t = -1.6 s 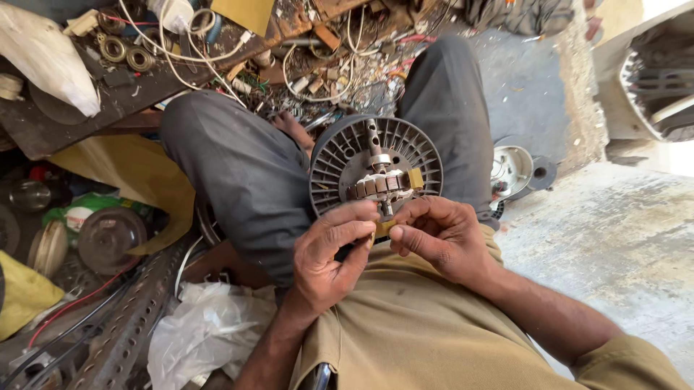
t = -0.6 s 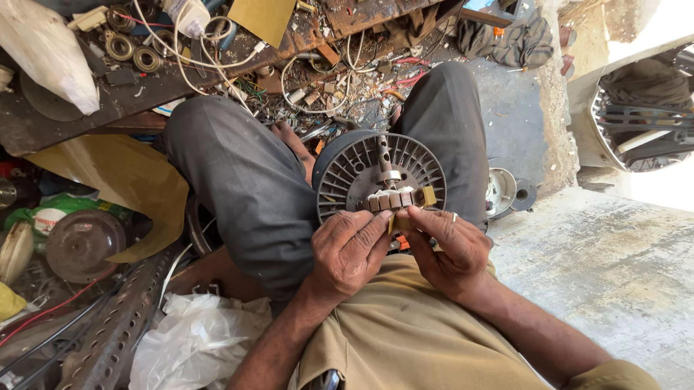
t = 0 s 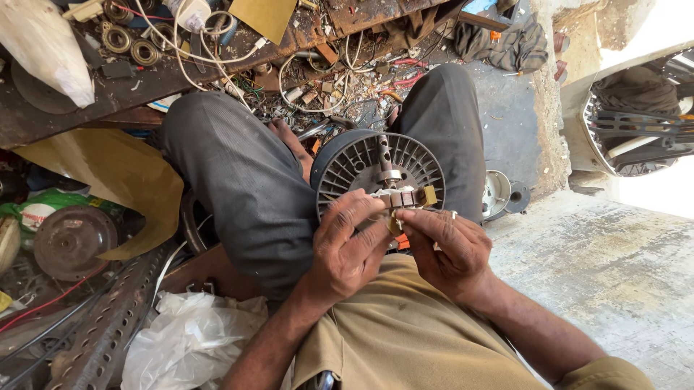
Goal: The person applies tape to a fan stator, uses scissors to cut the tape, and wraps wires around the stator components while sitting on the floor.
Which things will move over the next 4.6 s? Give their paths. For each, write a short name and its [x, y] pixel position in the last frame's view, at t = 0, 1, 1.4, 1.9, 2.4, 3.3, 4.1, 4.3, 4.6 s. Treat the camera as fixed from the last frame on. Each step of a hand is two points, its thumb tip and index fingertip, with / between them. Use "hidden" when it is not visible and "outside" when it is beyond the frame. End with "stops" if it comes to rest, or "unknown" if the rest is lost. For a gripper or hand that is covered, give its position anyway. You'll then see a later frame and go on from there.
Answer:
fan stator with metal shaft: [393, 197] [391, 196] [392, 199] [387, 200] [388, 200] [417, 204] [400, 210] [400, 205] [402, 194]
small yellow insulation strip: [395, 222] [398, 219] [394, 222] [389, 217] [382, 204] hidden [396, 211] [411, 207] [414, 198]
left hand: [391, 232]/[388, 220] [386, 228]/[389, 209] [384, 228]/[388, 212] [390, 223]/[385, 209] [386, 215]/[360, 174] [395, 218]/[390, 218] [389, 226]/[390, 210] [395, 227]/[394, 211] [391, 203]/[390, 197]
right hand: [407, 224]/[408, 211] [399, 231]/[407, 211] [396, 232]/[404, 214] [401, 224]/[407, 201] [390, 215]/[403, 169] [400, 224]/[399, 176] [411, 229]/[416, 203] [413, 225]/[421, 205] [407, 207]/[418, 194]

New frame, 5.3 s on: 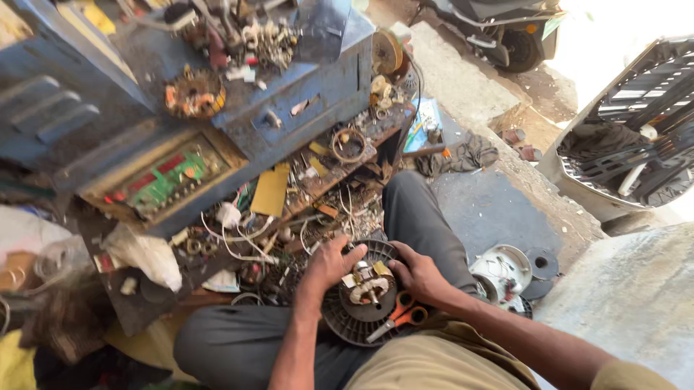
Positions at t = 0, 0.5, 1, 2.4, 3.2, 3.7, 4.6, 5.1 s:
fan stator with metal shaft: [367, 286] [352, 287] [349, 279] [315, 335] [325, 317] [335, 297] [338, 301] [344, 281]
black plastic spool: [367, 298] [348, 297] [348, 288] [320, 323] [309, 347] [336, 298] [330, 298] [342, 283]
left hand: [365, 247]/[351, 240] [350, 247]/[337, 232] [347, 242]/[335, 238] [302, 297]/[298, 292] [294, 320]/[289, 324] [273, 279]/[275, 276] [296, 287]/[294, 283] [303, 270]/[304, 265]
right hand: [392, 263]/[389, 245] [381, 262]/[382, 249] [381, 278]/[390, 242] [369, 376]/[344, 374] [369, 316]/[359, 295] [378, 282]/[378, 257] [351, 253]/[361, 249] [353, 244]/[366, 237]

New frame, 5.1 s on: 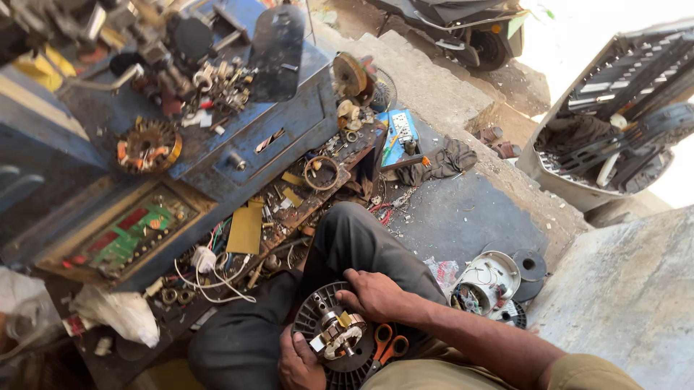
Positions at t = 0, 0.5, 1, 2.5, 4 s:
fan stator with metal shaft: [339, 335] [328, 374] [280, 363] [353, 340] [322, 348]
black plastic spool: [338, 336] [365, 368] [347, 350] stops
small yellow insulation strip: [319, 342] [298, 357] [279, 370] [342, 364] outside
left hand: [295, 333]/[296, 325] [314, 383]/[305, 368] [319, 383]/[301, 370] outside/[346, 374] [323, 383]/[307, 373]
right hand: [339, 296]/[351, 282] [363, 324]/[361, 310] [359, 342]/[349, 328] [386, 353]/[357, 334] [363, 288]/[361, 282]

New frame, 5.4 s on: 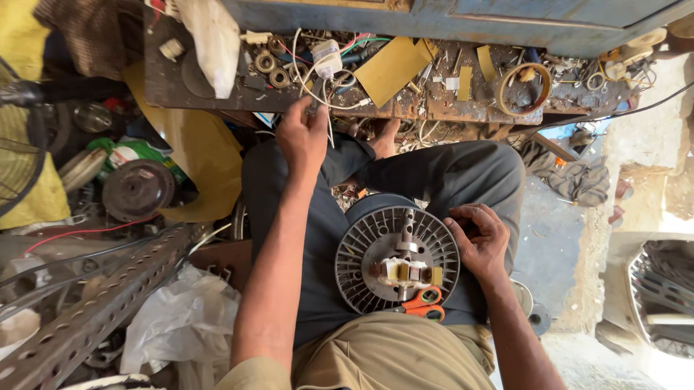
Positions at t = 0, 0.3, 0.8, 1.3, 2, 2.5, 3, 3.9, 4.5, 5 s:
fan stator with metal shaft: [403, 272] [403, 272] [403, 272] [403, 272] [403, 272] [403, 272] [403, 272] [379, 274] [375, 271] [375, 270]
black plastic spool: [397, 260] [398, 262] [378, 265] stops
thin copper wire: hidden hidden hidden [557, 171] [584, 206] [420, 277] [448, 273] [389, 255] [376, 252] [380, 250]
left hand: [322, 111]/[313, 105] [288, 102]/[288, 103] [243, 100]/[260, 114] outside [157, 181]/[151, 179] [378, 277]/[379, 265] [312, 281]/[302, 259] [378, 311]/[379, 306] [356, 250]/[353, 250] [367, 246]/[360, 240]
right hand: [449, 220]/[454, 213] [455, 223]/[461, 216] [329, 213]/[330, 169] [585, 192]/[572, 180] [606, 213]/[605, 207] [445, 279]/[445, 271] [462, 285]/[462, 277] [399, 251]/[398, 244] [389, 252]/[389, 244] [388, 250]/[388, 241]

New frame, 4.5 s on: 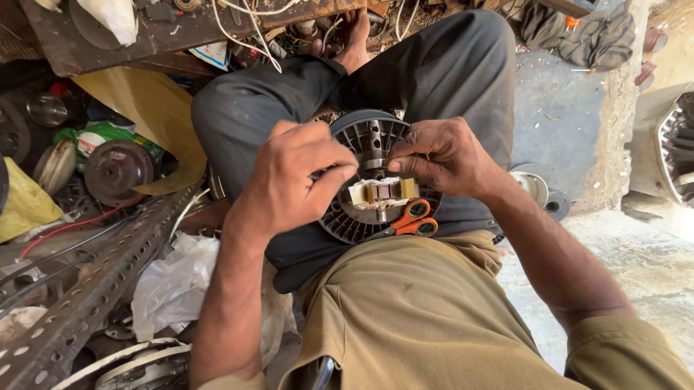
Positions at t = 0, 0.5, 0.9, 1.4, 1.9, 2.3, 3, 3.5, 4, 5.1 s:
thin copper wire: [374, 170] [381, 169] [377, 167] [374, 161] [380, 166] [384, 170] [385, 170] [385, 168] [385, 184] [387, 180]
left hand: [349, 170]/[346, 170] [365, 166]/[355, 162] [364, 167]/[355, 164] [359, 154]/[352, 149] [412, 173]/[399, 183] [388, 219]/[387, 213] [381, 227]/[374, 235] [362, 232]/[362, 229] [382, 237]/[385, 223] [383, 236]/[379, 240]
right hand: [391, 168]/[390, 161] [389, 167]/[389, 158] [388, 164]/[388, 154] [387, 163]/[387, 151] [392, 167]/[395, 156] [389, 166]/[392, 157] [391, 166]/[394, 155] [393, 163]/[395, 154] [407, 170]/[393, 166] [413, 169]/[397, 168]

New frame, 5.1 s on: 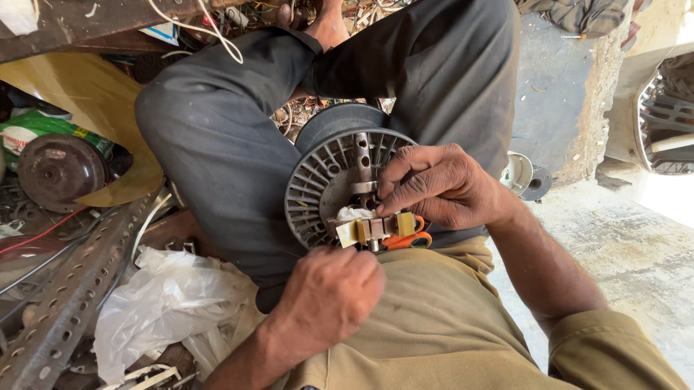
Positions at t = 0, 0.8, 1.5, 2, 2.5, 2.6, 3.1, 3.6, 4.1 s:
fan stator with metal shaft: [370, 227] [367, 235] [363, 238] [363, 238] [363, 233] [368, 233] [363, 234] [369, 253] [369, 253]
thin copper wire: [375, 217] [358, 223] [365, 209] [355, 208] [367, 169] [367, 179] [367, 221] [366, 196] [364, 168]
left hand: [372, 277]/[367, 282] [351, 216]/[335, 214] [345, 206]/[328, 200] [336, 197]/[320, 196] [373, 134]/[341, 146] [369, 164]/[345, 180] [355, 304]/[351, 307] [336, 240]/[328, 241] [371, 121]/[343, 130]
right hand: [406, 209]/[388, 211] [371, 265]/[368, 219] [388, 205]/[385, 198] [374, 195]/[376, 191] [388, 198]/[359, 185] [396, 194]/[358, 182] [406, 203]/[383, 204] [382, 283]/[377, 260] [393, 258]/[373, 232]

